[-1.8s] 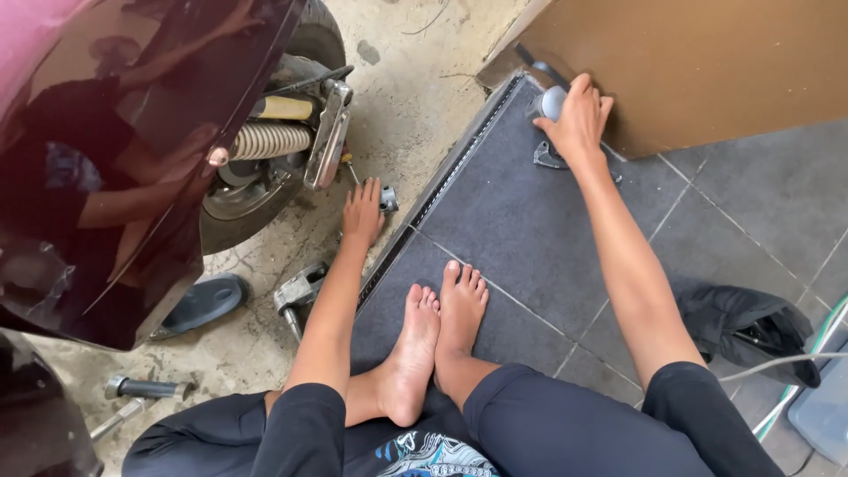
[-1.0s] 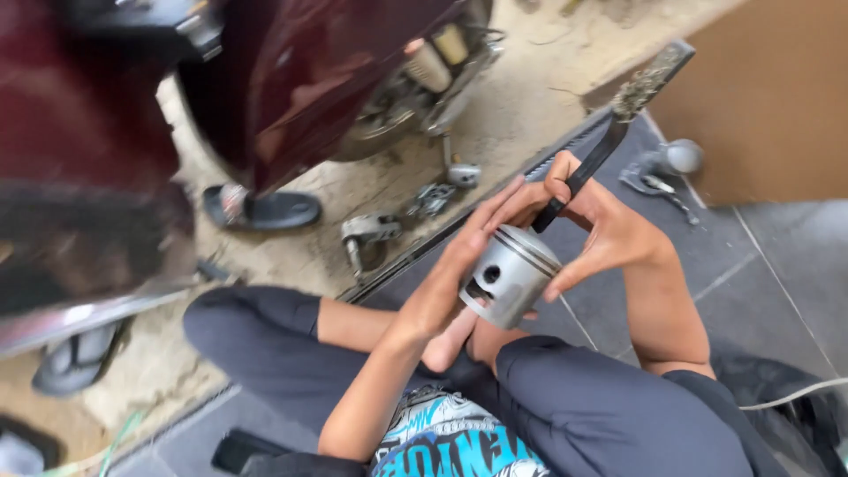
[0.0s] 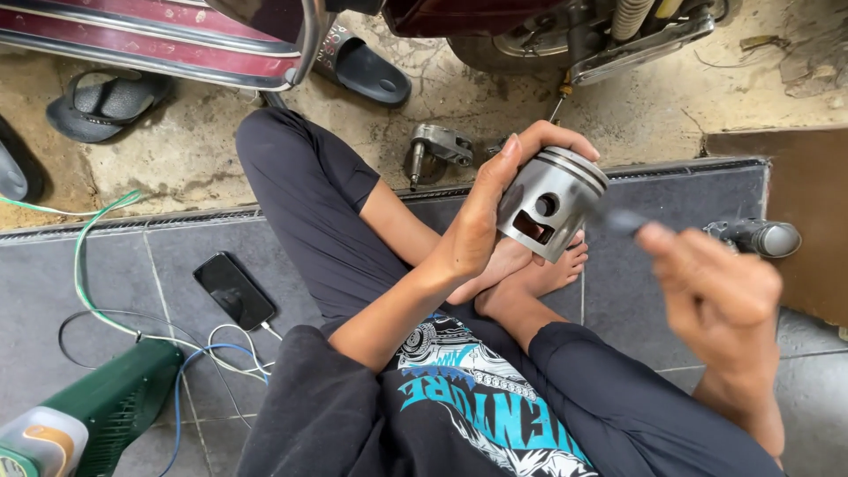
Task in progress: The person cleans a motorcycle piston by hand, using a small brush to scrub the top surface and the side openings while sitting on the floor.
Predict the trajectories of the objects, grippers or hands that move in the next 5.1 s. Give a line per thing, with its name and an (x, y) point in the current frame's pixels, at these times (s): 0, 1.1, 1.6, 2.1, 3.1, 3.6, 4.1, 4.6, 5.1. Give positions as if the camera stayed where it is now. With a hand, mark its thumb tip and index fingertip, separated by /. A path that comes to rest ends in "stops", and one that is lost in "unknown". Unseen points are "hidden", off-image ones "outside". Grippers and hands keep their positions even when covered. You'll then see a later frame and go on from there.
silver motorcycle piston: (551, 203) (538, 212) (539, 212) (532, 210) (525, 209) (525, 210) (530, 212) (520, 203) (522, 201)
small black-handled wire brush: (633, 227) (586, 245) (617, 227) (600, 226) (565, 278) (566, 278) (583, 266) (592, 235) (581, 229)
left hand: (520, 138)/(592, 162) (509, 143)/(573, 174) (509, 140)/(573, 174) (503, 142)/(565, 173) (489, 143)/(558, 175) (486, 140)/(559, 177) (492, 144)/(562, 180) (480, 137)/(551, 169) (488, 133)/(553, 164)
right hand: (663, 251)/(647, 230) (629, 267)/(607, 248) (644, 254)/(632, 232) (633, 255)/(621, 236) (607, 298)/(587, 284) (610, 295)/(587, 282) (625, 283)/(596, 270) (619, 259)/(608, 236) (616, 257)/(607, 233)

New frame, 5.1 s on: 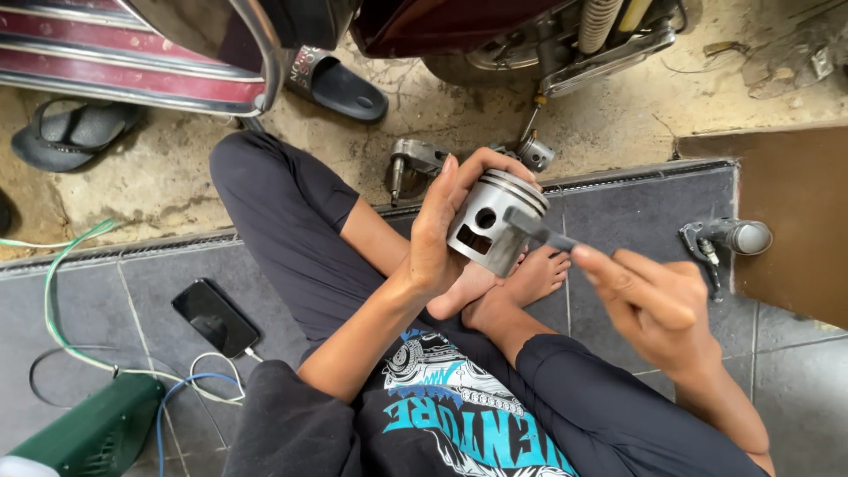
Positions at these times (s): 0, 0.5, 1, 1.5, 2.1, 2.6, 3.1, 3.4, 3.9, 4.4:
small black-handled wire brush: (559, 242) (566, 241) (551, 239) (558, 231) (532, 268) (537, 273) (546, 274) (573, 253) (575, 237) (568, 233)
left hand: (457, 156)/(525, 182) (470, 163)/(533, 196) (462, 162)/(526, 192) (475, 148)/(532, 185) (475, 154)/(530, 188) (470, 156)/(527, 186) (476, 150)/(538, 184) (480, 154)/(539, 185) (471, 152)/(532, 177) (465, 148)/(528, 175)
right hand: (595, 268)/(584, 246) (597, 271)/(586, 246) (591, 270)/(568, 245) (602, 263)/(583, 236) (593, 291)/(556, 276) (585, 295)/(562, 275) (590, 294)/(569, 278) (606, 277)/(589, 256) (604, 267)/(598, 242) (601, 263)/(592, 239)

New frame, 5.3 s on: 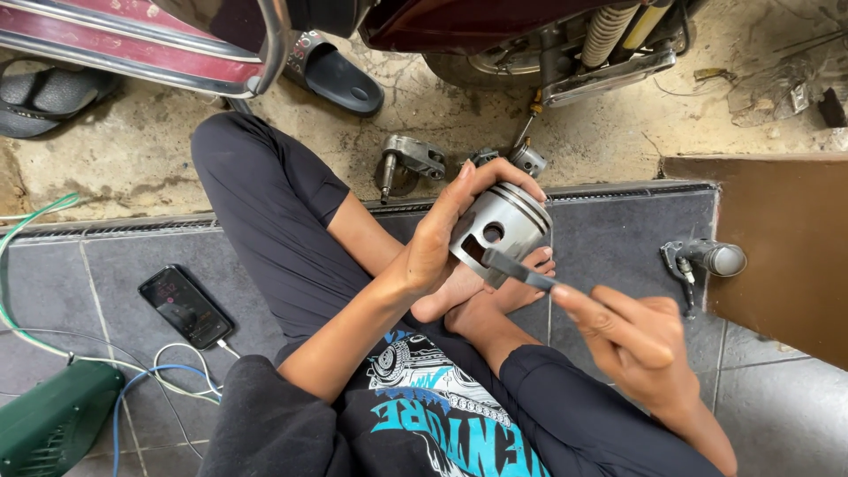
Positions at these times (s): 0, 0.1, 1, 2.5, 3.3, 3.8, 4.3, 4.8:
small black-handled wire brush: (539, 281) (564, 250) (567, 249) (562, 252) (554, 275) (554, 275) (572, 259) (579, 250)
left hand: (473, 164)/(537, 202) (476, 168)/(538, 198) (469, 166)/(533, 206) (455, 158)/(529, 193) (465, 166)/(537, 206) (467, 166)/(537, 205) (475, 170)/(537, 203) (497, 187)/(538, 199)
right hand: (578, 305)/(562, 287) (597, 279)/(587, 260) (600, 279)/(590, 260) (589, 281)/(582, 261) (581, 295)/(571, 280) (579, 299)/(571, 283) (593, 287)/(590, 270) (598, 284)/(601, 262)

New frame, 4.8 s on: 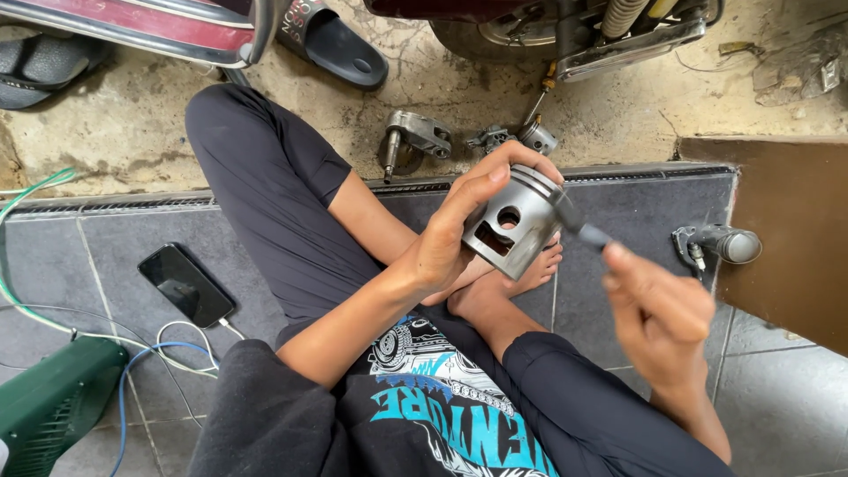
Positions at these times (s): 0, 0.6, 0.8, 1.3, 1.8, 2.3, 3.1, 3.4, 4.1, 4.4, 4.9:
small black-handled wire brush: (592, 237) (557, 279) (582, 248) (568, 258) (585, 265) (579, 254) (572, 257) (548, 277) (572, 236) (548, 264) (565, 255)
left hand: (510, 171)/(554, 184) (482, 147)/(549, 183) (476, 150)/(538, 178) (484, 165)/(533, 175) (474, 158)/(549, 188) (477, 164)/(543, 191) (482, 163)/(538, 184) (478, 159)/(537, 180) stops
right hand: (611, 273)/(616, 250) (580, 303)/(572, 283) (607, 278)/(601, 259) (593, 287)/(587, 269) (607, 291)/(602, 275) (605, 275)/(599, 262) (598, 283)/(588, 268) (588, 293)/(568, 283) (599, 264)/(594, 246) (582, 284)/(565, 271) (587, 282)/(582, 266)

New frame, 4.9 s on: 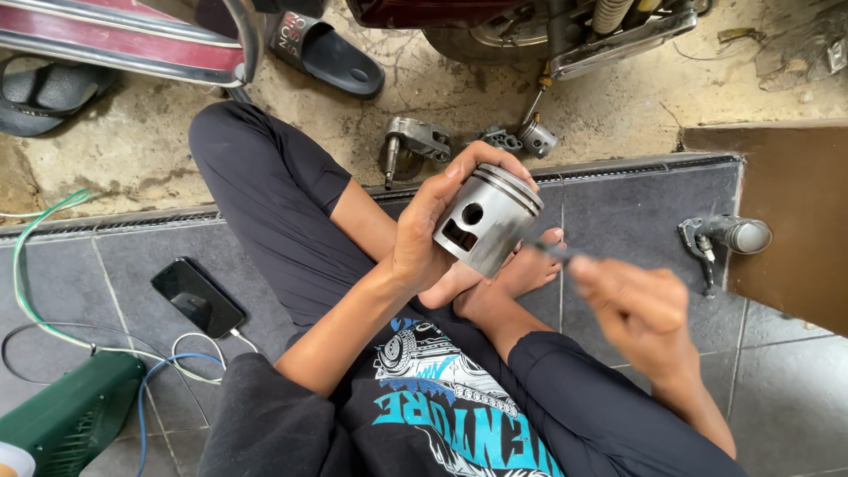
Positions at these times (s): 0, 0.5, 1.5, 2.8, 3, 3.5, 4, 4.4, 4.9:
small black-handled wire brush: (562, 254) (555, 253) (544, 244) (549, 228) (539, 240) (541, 237) (542, 240) (518, 272) (511, 275)
left hand: (463, 168)/(518, 181) (464, 168)/(513, 177) (494, 174)/(519, 172) (475, 167)/(516, 180) (478, 166)/(516, 185) (471, 163)/(510, 181) (467, 162)/(511, 178) (473, 164)/(518, 186) (475, 169)/(516, 185)
right hand: (586, 280)/(579, 264) (581, 277)/(571, 260) (584, 278)/(571, 254) (580, 264)/(575, 237) (571, 274)/(563, 247) (575, 271)/(564, 248) (578, 268)/(564, 248) (555, 293)/(540, 276) (549, 298)/(534, 280)

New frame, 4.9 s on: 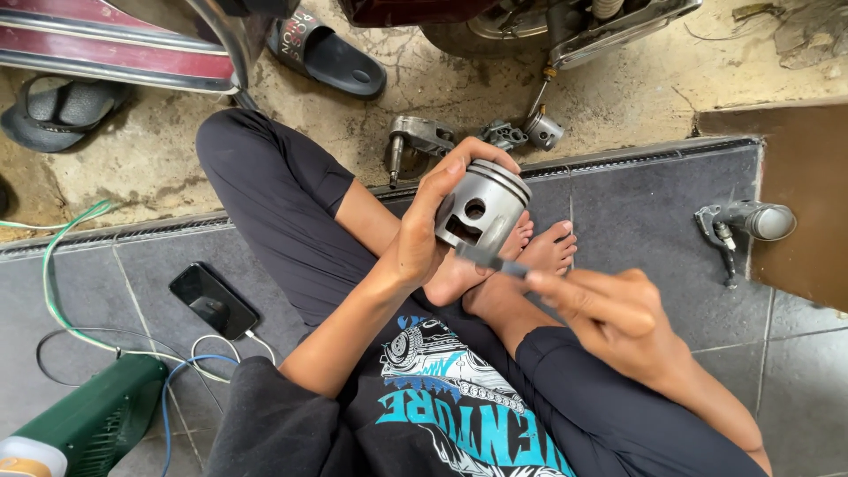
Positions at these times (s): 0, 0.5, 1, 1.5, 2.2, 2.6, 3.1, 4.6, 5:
silver motorcycle piston: (482, 211) (485, 213) (482, 211) (482, 208) (478, 202) (475, 206) (480, 212) (567, 247) (530, 282)
small black-handled wire brush: (513, 269) (516, 270) (522, 266) (518, 269) (536, 222) (528, 237) (516, 254) (601, 289) (620, 351)
left hand: (465, 163)/(511, 176) (469, 166)/(514, 179) (461, 166)/(511, 179) (457, 157)/(508, 173) (458, 151)/(498, 163) (456, 158)/(497, 170) (450, 162)/(501, 165) (535, 325)/(594, 163) (526, 391)/(582, 189)
right hand: (552, 292)/(535, 273) (560, 288)/(539, 275) (559, 286)/(546, 270) (561, 289)/(543, 275) (569, 256)/(557, 234) (570, 259)/(548, 244) (556, 279)/(536, 265) (675, 355)/(645, 312) (665, 430)/(669, 378)

